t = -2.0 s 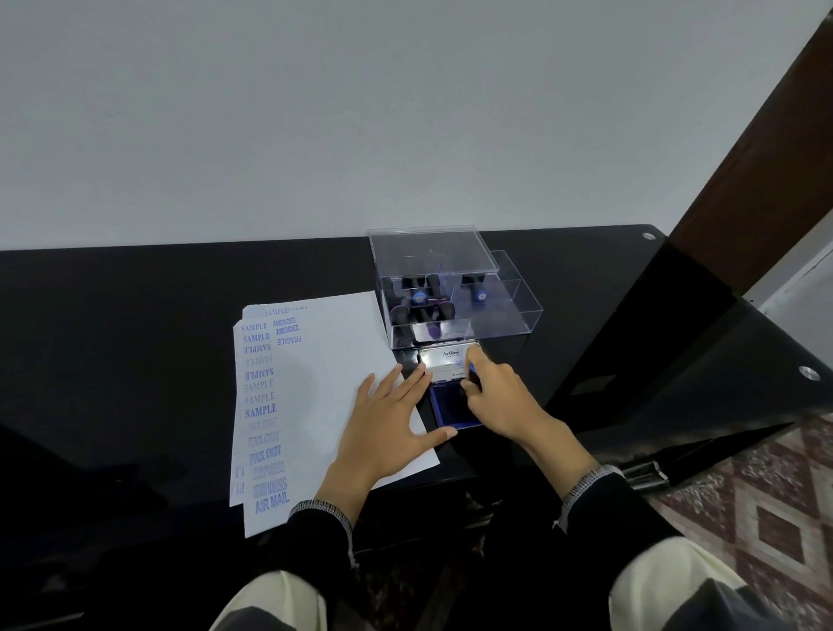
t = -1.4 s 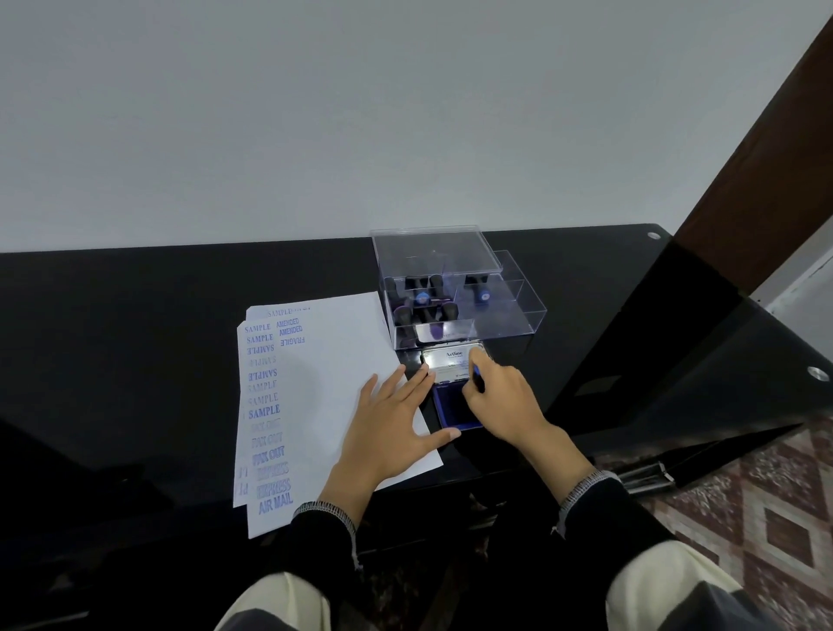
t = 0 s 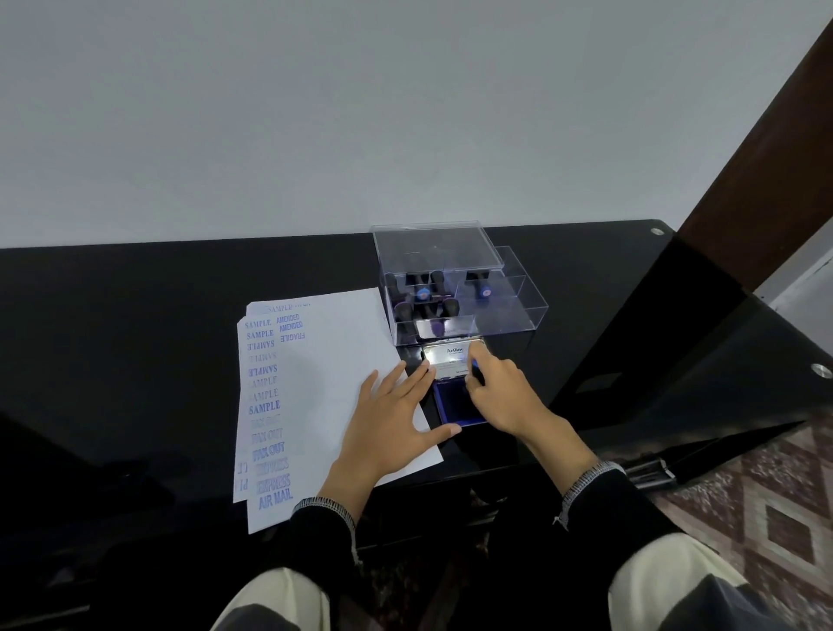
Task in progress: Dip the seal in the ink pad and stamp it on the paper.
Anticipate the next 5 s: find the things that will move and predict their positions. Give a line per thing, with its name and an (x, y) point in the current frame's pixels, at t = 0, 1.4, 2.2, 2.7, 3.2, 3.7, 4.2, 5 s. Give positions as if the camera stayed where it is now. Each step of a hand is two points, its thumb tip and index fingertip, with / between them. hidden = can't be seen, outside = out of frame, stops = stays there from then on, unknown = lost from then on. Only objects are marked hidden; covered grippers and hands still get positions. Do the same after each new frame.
black seal with blue-topped handle: (475, 370) (481, 381) (369, 354) (311, 335) (292, 331) (289, 336) stops
left hand: (457, 421)/(432, 362) (457, 420)/(431, 361) (257, 381)/(253, 357) (260, 381)/(254, 349) (267, 377)/(260, 343) (270, 377)/(265, 344) stops
right hand: (474, 378)/(475, 374) (472, 384)/(480, 389) (376, 349)/(369, 353) (307, 321)/(316, 333) (280, 322)/(291, 321) (276, 328)/(286, 318) (273, 329)/(285, 315) (272, 336)/(282, 328)

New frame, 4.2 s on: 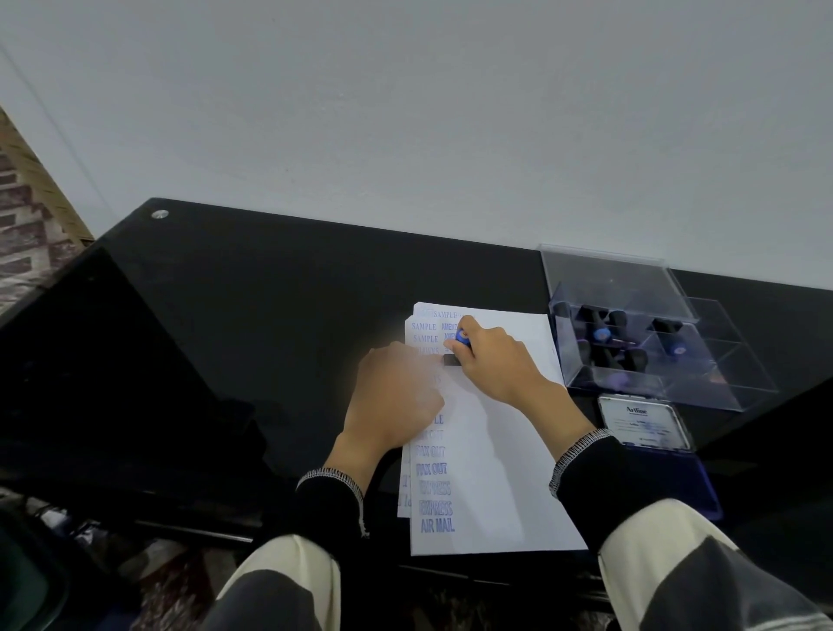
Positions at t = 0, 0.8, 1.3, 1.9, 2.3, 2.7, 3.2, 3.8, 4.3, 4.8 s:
left hand: (435, 386)/(434, 350) (436, 387)/(440, 349) (419, 373)/(410, 339) stops
right hand: (448, 338)/(457, 325) (446, 345)/(454, 338) (444, 343)/(449, 335) (445, 330)/(450, 330) (441, 355)/(449, 345) (446, 329)/(450, 331) (442, 355)/(449, 345) (445, 335)/(449, 332) (444, 344)/(450, 330) (445, 348)/(451, 339)

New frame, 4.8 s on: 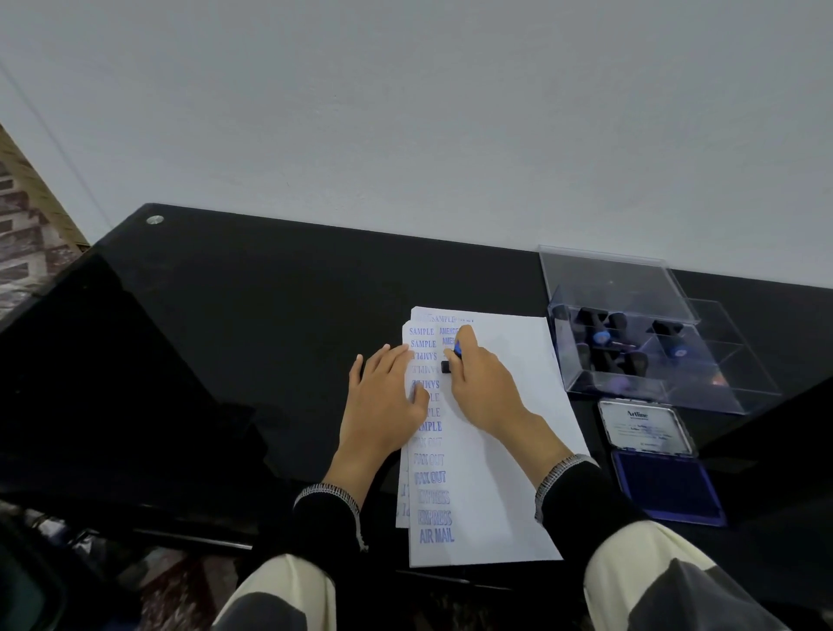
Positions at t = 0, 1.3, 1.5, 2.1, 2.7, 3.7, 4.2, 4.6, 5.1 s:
black seal with blue-topped handle: (453, 358) (451, 351) (452, 352) (453, 360) (523, 349) (660, 354) (721, 335) (680, 315) (648, 323)
left hand: (419, 378)/(409, 344) (420, 378)/(409, 343) (419, 378)/(408, 343) (419, 380)/(408, 345) (420, 378)/(409, 344) (528, 394)/(530, 373) (579, 403)/(570, 360) (579, 408)/(570, 364) (580, 411)/(572, 365)
right hand: (443, 353)/(449, 344) (447, 336)/(453, 338) (444, 342)/(449, 333) (441, 357)/(450, 352) (526, 336)/(531, 352) (651, 349)/(643, 339) (729, 332)/(728, 336) (674, 309)/(687, 314) (642, 321)/(661, 320)

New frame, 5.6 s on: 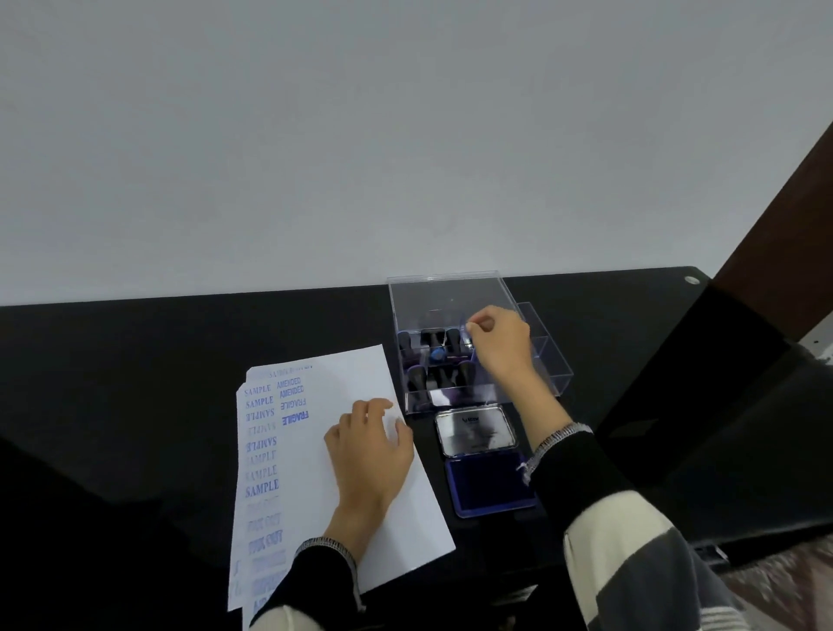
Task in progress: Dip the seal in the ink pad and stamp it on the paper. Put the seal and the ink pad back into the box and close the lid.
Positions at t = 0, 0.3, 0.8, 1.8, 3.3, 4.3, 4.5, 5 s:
blue Artline ink pad with white lid: (483, 458) (483, 458) (483, 458) (483, 458) (483, 458) (469, 462) (430, 463) (352, 425)
stack of stamped white paper: (333, 468) (333, 468) (334, 474) (281, 327) (320, 349) stops
left hand: (395, 419)/(391, 408) (362, 420)/(366, 405) (280, 454)/(228, 449) (188, 352)/(193, 347) (261, 371)/(253, 350) (416, 437)/(422, 433) (378, 438)/(397, 439) (313, 423)/(344, 407)
right hand: (473, 322)/(468, 325) (446, 361)/(438, 360) (375, 460)/(413, 425) (375, 346)/(365, 336) (375, 365)/(379, 342) (511, 436)/(506, 441) (483, 440)/(471, 441) (401, 408)/(396, 389)

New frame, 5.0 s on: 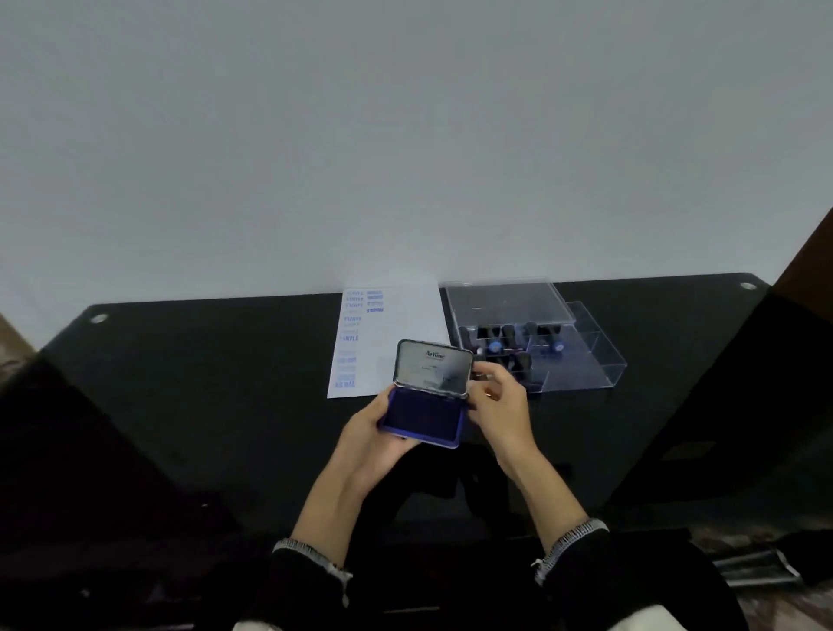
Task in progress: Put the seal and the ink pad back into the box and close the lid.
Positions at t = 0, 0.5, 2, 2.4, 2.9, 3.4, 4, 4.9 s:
blue Artline ink pad with white lid: (428, 394) (443, 390) (560, 362) stops
clear plastic box lid: (508, 304) (508, 304) (508, 304) (508, 301) (505, 305) (515, 284) (532, 337) (535, 337)
left hand: (395, 392)/(419, 381) (424, 376)/(433, 366) (487, 349)/(478, 327) (446, 311)/(452, 310) (451, 314)/(445, 314) (454, 262)/(451, 266) (461, 340)/(459, 338) (468, 341)/(477, 345)
right hand: (468, 384)/(464, 367) (469, 389)/(471, 384) (580, 360)/(582, 358) (585, 349)/(581, 349) (558, 334)/(550, 326) (582, 316)/(574, 306) (621, 354)/(616, 340) (627, 352)/(615, 338)

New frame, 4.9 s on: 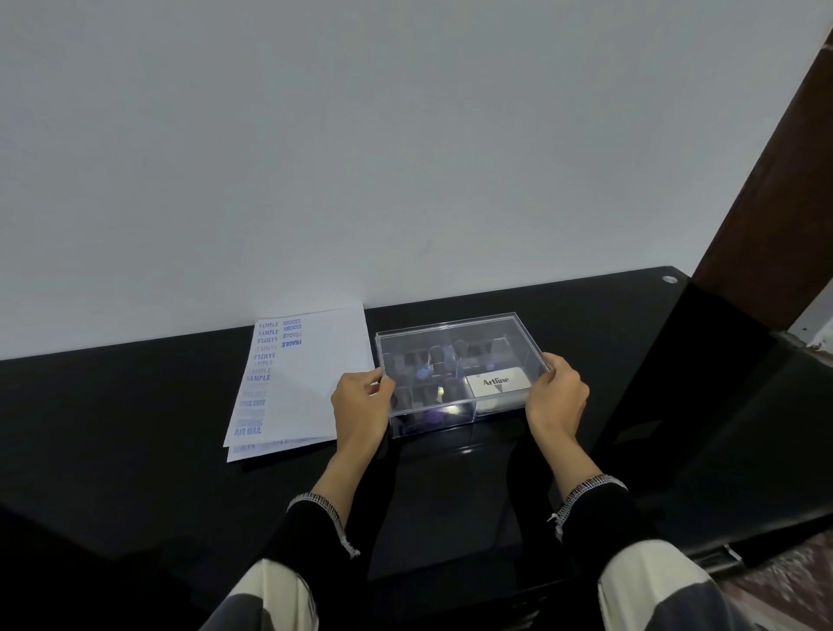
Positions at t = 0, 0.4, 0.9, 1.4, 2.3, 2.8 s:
blue Artline ink pad with white lid: (498, 386) (498, 386) (498, 386) (498, 386) (465, 341) (460, 328)
clear plastic compartment box: (462, 384) (462, 384) (462, 384) (464, 381) (445, 333) (440, 321)
clear plastic box lid: (462, 362) (460, 361) (460, 361) (462, 360) (436, 313) (431, 302)
left hand: (385, 378)/(395, 381) (384, 374)/(382, 375) (385, 376)/(391, 379) (358, 398)/(364, 389) (363, 443)/(342, 402) (345, 434)/(338, 399)
right hand: (554, 372)/(542, 357) (552, 368)/(540, 354) (550, 370)/(541, 355) (487, 385)/(500, 358) (419, 358)/(423, 327) (424, 344)/(417, 313)

